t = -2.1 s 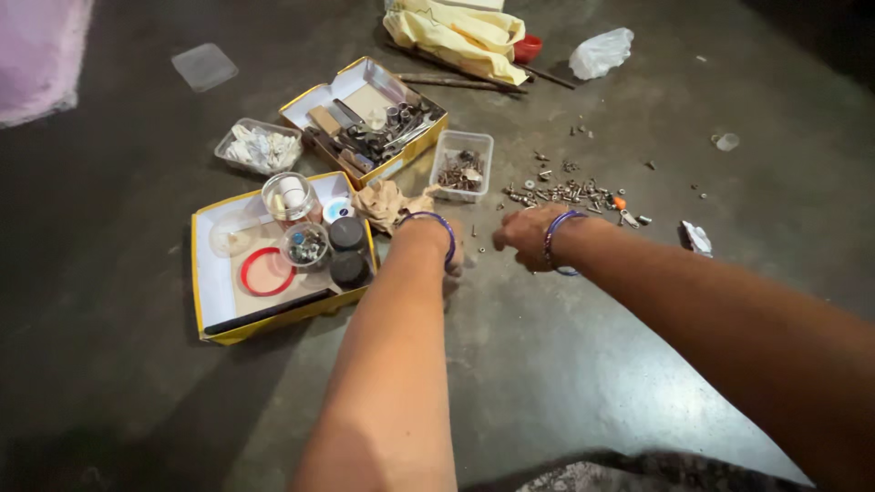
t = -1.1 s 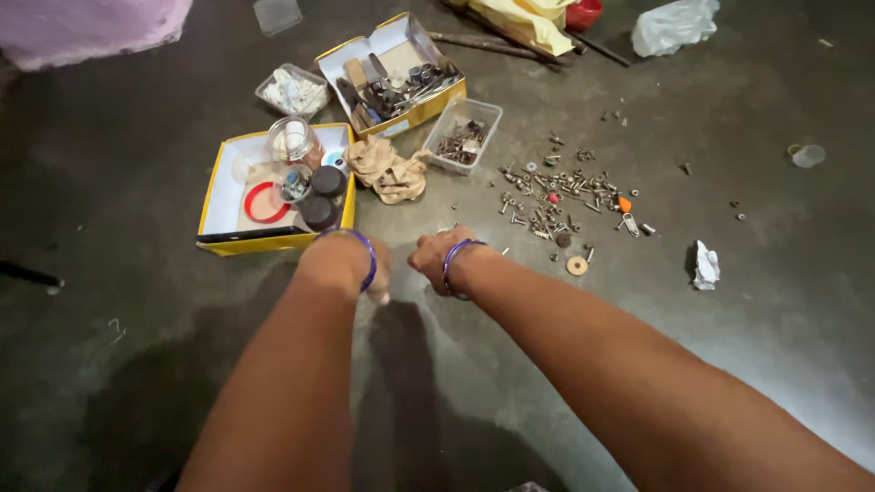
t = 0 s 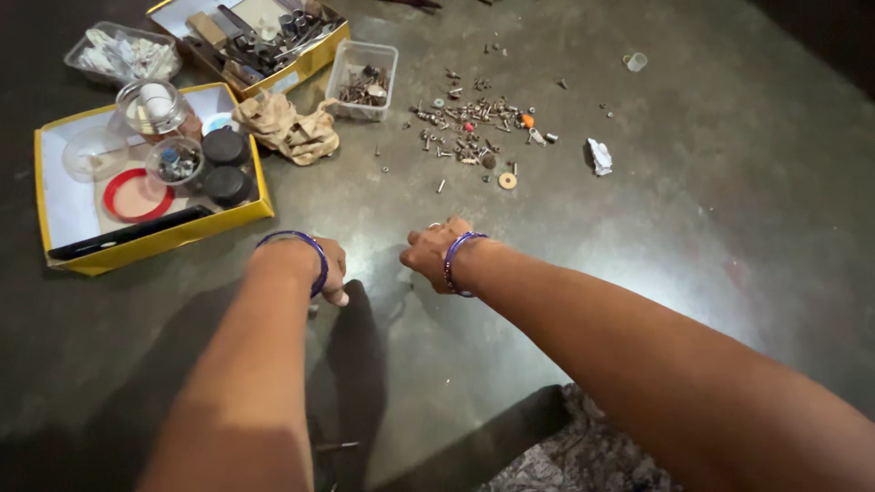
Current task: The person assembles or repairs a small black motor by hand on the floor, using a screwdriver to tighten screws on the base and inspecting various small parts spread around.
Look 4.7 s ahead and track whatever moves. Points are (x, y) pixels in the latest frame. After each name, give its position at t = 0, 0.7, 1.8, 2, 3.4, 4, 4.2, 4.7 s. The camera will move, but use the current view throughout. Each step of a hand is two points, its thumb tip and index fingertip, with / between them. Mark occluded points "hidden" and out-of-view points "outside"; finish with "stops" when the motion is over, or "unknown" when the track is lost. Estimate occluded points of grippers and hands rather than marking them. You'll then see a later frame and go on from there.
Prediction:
round black motor housing: hidden (276, 450) (313, 375) (332, 335) (350, 293) (341, 279) stops
black ribbed cover with handle: hidden hidden hidden hidden (408, 193) (380, 206) stops
black-handled screwdriver: hidden outside outside outside outside outside outside (294, 452)
left hand: (338, 307)/(337, 288) (265, 440)/(257, 408) (293, 331)/(299, 312) (310, 289)/(317, 274) (305, 266)/(311, 250) (301, 447)/(284, 417) (296, 473)/(285, 442) (291, 460)/(288, 432)
right hand: (444, 273)/(419, 266) (359, 371)/(338, 355) (344, 371)/(353, 344) (361, 323)/(367, 308) (341, 246)/(324, 231) (324, 427)/(328, 377) (341, 436)/(335, 399) (319, 415)/(316, 391)

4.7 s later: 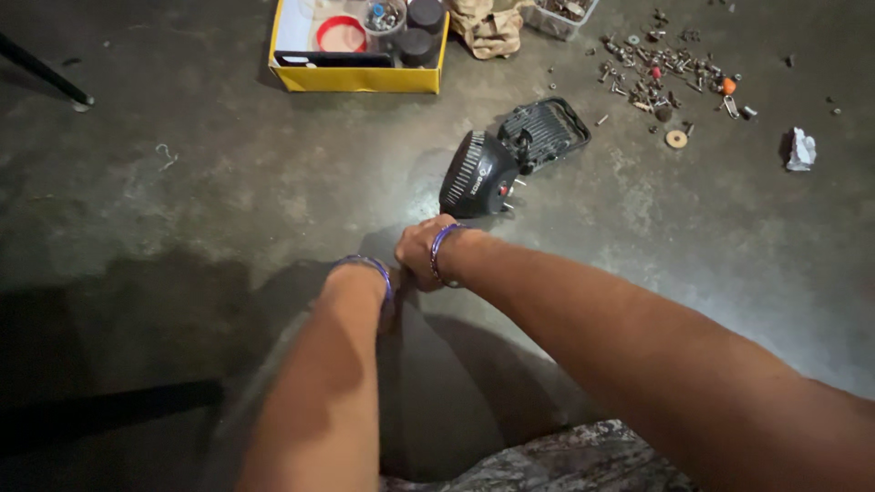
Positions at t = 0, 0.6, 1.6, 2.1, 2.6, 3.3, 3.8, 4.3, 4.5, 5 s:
round black motor housing: (479, 176) (479, 176) (479, 176) (479, 176) (479, 176) (479, 176) (490, 166) (466, 177) (470, 171) (501, 158)
black ribbed cover with handle: (543, 134) (543, 134) (543, 134) (543, 134) (543, 134) (551, 89) (582, 38) stops
black-handled screwdriver: (403, 277) (419, 166) (582, 107) (637, 87) (610, 80) (625, 94) stops
left hand: (381, 303)/(384, 285) (401, 179)/(398, 171) (590, 67)/(576, 65) (581, 75)/(570, 71) (515, 112)/(506, 100) (510, 117)/(504, 105) (487, 135)/(458, 133) (449, 140)/(441, 145) (443, 136)/(440, 139) (444, 152)/(451, 146)
right hand: (415, 282)/(418, 264) (421, 199)/(441, 204) (601, 117)/(598, 109) (604, 104)/(595, 96) (565, 134)/(568, 135) (538, 134)/(542, 131) (515, 160)/(509, 158) (488, 178)/(484, 171) (493, 167)/(492, 162) (503, 141)/(492, 154)

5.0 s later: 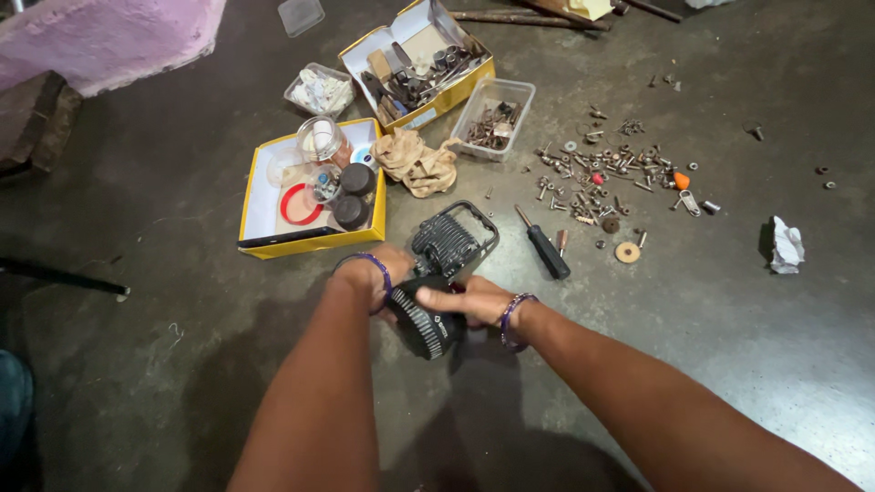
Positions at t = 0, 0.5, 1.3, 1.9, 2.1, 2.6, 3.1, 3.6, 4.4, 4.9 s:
round black motor housing: (428, 317) (448, 286) (482, 283) (496, 294) (478, 301) (455, 285) (453, 281) (455, 284) (447, 299) (438, 302)
small thin metal screwdriver: (562, 242) (562, 242) (562, 242) (562, 242) (562, 242) hidden hidden hidden (516, 233) (484, 236)
left hand: (397, 292)/(408, 281) (427, 242)/(425, 249) (475, 281)/(465, 242) (507, 277)/(489, 241) (500, 275)/(484, 240) (464, 230)/(471, 217) (459, 224)/(468, 219) (460, 225)/(475, 224) (449, 225)/(475, 224) (414, 218)/(467, 226)
right hand: (425, 302)/(436, 296) (461, 246)/(444, 278) (504, 234)/(474, 263) (523, 247)/(513, 260) (521, 268)/(509, 251) (511, 250)/(499, 222) (561, 229)/(553, 219) (573, 264)/(553, 244) (536, 208)/(532, 227) (495, 219)/(499, 225)

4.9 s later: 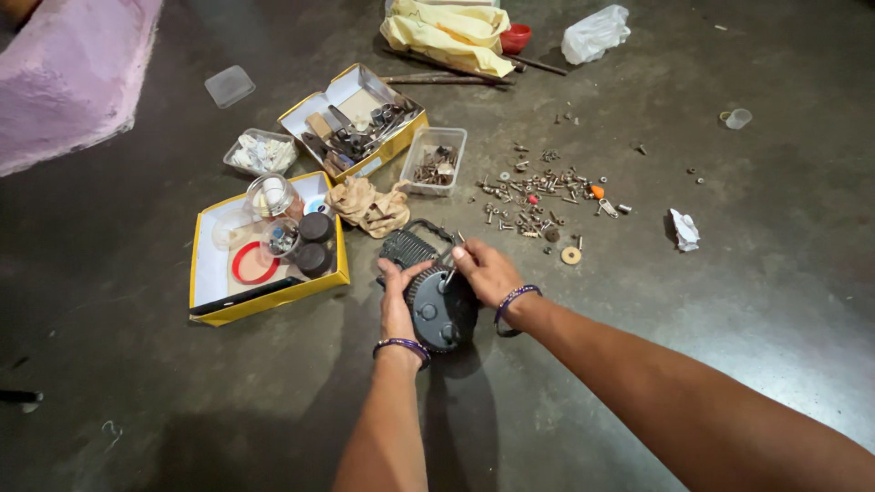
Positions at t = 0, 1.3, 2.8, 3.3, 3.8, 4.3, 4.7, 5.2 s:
small thin metal screwdriver: (453, 264) (459, 274) (428, 267) (438, 271) (439, 270) (437, 271) (436, 270) hidden
left hand: (383, 259)/(431, 260) (429, 285)/(417, 262) (458, 287)/(435, 266) (455, 287)/(438, 269) stops
right hand: (457, 249)/(460, 256) (479, 250)/(474, 274) (441, 266)/(448, 263) (445, 269)/(454, 268) (447, 268)/(452, 268) (446, 268)/(451, 268) (443, 268)/(447, 264) (440, 284)/(433, 269)

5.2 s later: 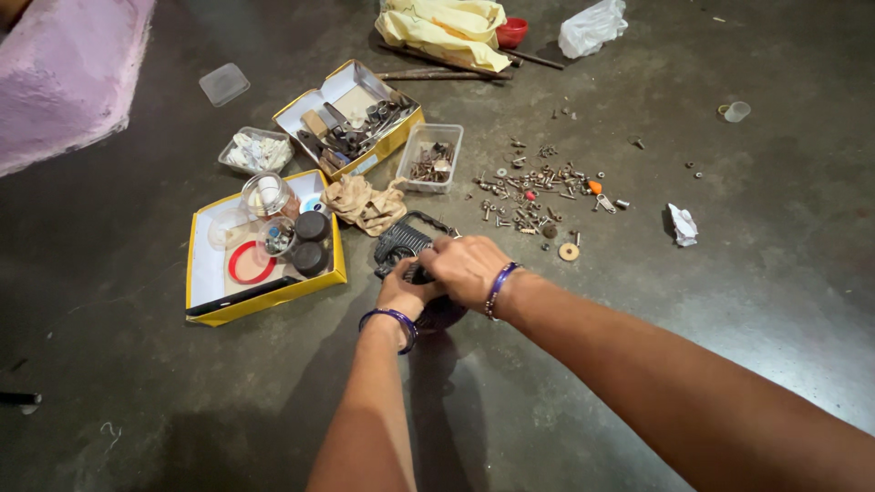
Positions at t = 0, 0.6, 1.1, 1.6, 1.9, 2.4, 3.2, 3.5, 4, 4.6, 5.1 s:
left hand: (452, 283)/(431, 260) (447, 283)/(427, 260) (447, 288)/(434, 260) (456, 301)/(429, 268) (449, 293)/(427, 267) (444, 295)/(425, 266) (444, 294)/(425, 266) (446, 295)/(427, 266) (445, 297)/(426, 267) (439, 292)/(423, 266) (453, 305)/(425, 265)
right hand: (440, 277)/(432, 262) (430, 286)/(437, 269) (430, 284)/(432, 267) (434, 270)/(447, 264) (435, 262)/(440, 281) (444, 274)/(447, 281) (444, 265)/(447, 268) (438, 273)/(444, 275) (434, 273)/(438, 268) (430, 286)/(438, 279) (489, 263)/(495, 260)

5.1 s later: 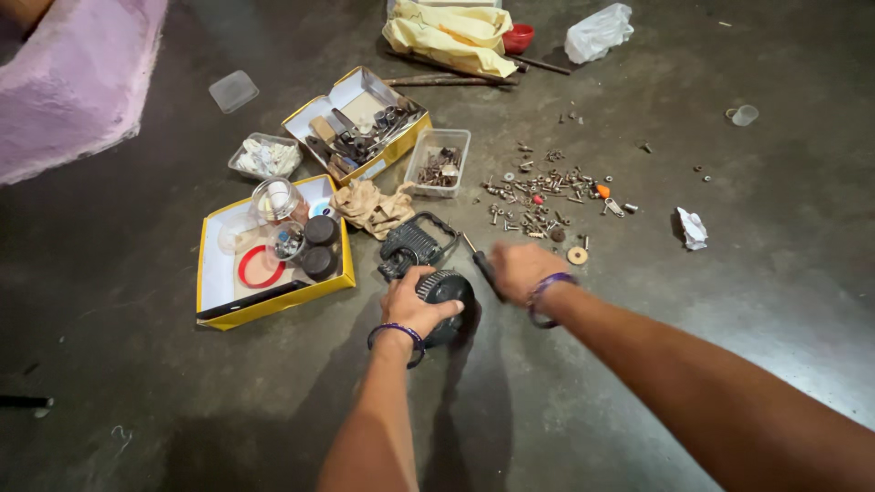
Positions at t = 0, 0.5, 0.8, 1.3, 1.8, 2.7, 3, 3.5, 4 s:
round black motor housing: (444, 306) (438, 312) (443, 311) (442, 306) (442, 306) (437, 303) (435, 285) stops
black-handled screwdriver: (483, 264) (483, 264) (481, 233) (469, 227) (472, 234) (476, 261) (483, 258) (476, 267) (458, 255)
left hand: (459, 310)/(431, 270) (450, 317)/(427, 274) (463, 285)/(427, 272) (434, 233)/(443, 219) (428, 233)/(428, 226) (446, 304)/(399, 268) (436, 279)/(421, 266) (440, 276)/(422, 261) (444, 278)/(418, 257)
right hand: (494, 267)/(501, 264) (526, 252)/(531, 235) (489, 280)/(502, 259) (485, 275)/(488, 252) (488, 265)/(482, 245) (475, 266)/(481, 251) (473, 262)/(476, 248) (475, 267)/(470, 250) (488, 262)/(461, 247)

